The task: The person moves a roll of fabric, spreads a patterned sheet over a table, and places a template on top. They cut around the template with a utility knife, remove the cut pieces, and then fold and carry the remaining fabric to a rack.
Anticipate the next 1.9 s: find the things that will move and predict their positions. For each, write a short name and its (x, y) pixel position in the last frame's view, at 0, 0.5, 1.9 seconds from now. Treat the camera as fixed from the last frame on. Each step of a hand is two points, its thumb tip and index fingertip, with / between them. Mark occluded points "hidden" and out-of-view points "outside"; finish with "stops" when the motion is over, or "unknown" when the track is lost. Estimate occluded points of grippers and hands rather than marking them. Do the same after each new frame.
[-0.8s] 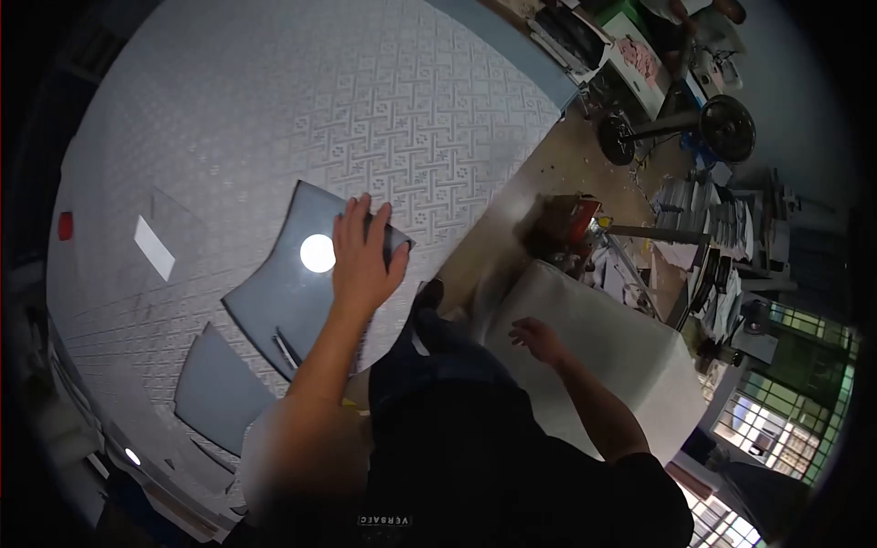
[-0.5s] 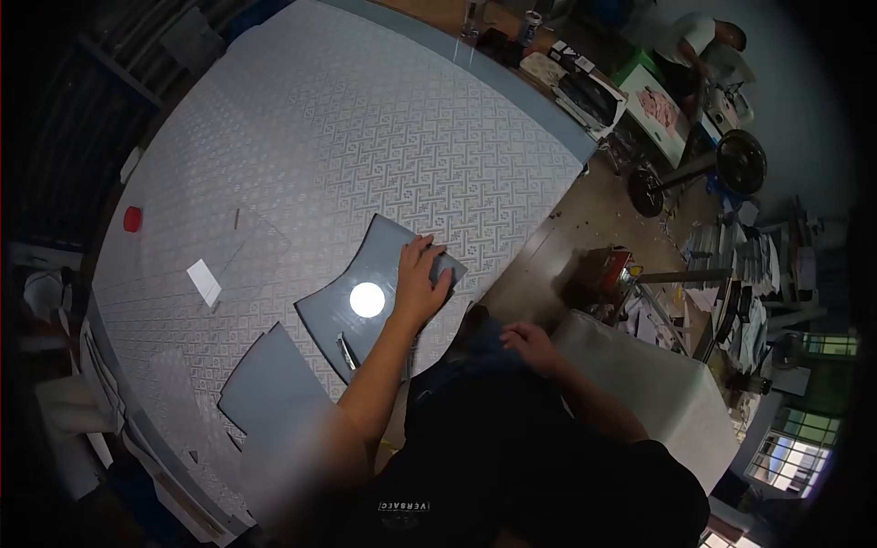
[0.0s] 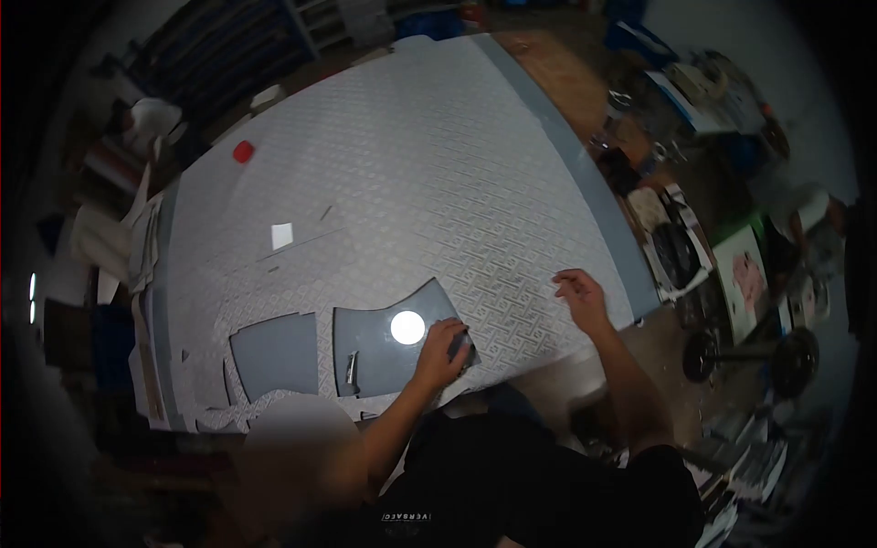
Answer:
dark drinking bottle with a shiny lid: (612, 116) (612, 116) (400, 459)
left hand: (466, 347)/(463, 327) (465, 344)/(459, 324) (428, 487)/(423, 458)
right hand: (562, 284)/(558, 275) (587, 84)/(595, 72) (420, 499)/(370, 454)

